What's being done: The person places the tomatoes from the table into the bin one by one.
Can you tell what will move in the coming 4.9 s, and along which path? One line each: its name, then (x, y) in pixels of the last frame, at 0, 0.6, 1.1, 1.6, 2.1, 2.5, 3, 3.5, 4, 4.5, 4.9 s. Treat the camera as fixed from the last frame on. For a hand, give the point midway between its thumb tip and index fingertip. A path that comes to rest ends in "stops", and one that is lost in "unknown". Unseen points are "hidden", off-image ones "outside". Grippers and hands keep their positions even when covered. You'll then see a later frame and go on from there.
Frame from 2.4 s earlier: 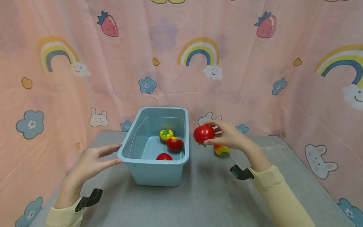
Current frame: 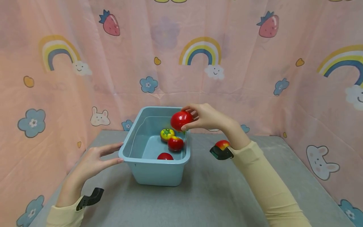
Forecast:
red and yellow tomato: (181, 121) (173, 119) (167, 118) (163, 117) (163, 117) (156, 145) stops
right hand: (187, 120) (179, 118) (173, 117) (170, 116) (170, 116) (173, 116) (182, 119) (192, 122) (201, 124) (210, 127) (218, 129)

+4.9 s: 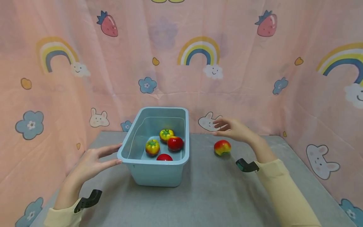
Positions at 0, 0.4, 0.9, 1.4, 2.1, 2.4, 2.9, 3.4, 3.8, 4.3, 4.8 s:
right hand: (217, 129) (222, 132) (226, 136) (228, 140) (227, 142) (224, 144) (223, 144) (225, 145) stops

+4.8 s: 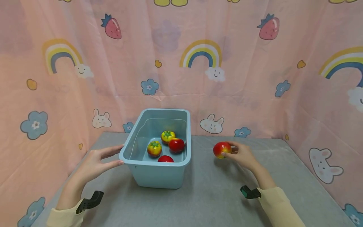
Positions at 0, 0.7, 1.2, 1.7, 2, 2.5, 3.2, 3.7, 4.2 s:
red and yellow tomato: (222, 150) (221, 149) (220, 147) (217, 145) (216, 144) (211, 141) (202, 135) (195, 131) (190, 128)
right hand: (228, 147) (227, 147) (225, 145) (223, 143) (222, 142) (218, 139) (208, 134) (202, 130) (197, 126)

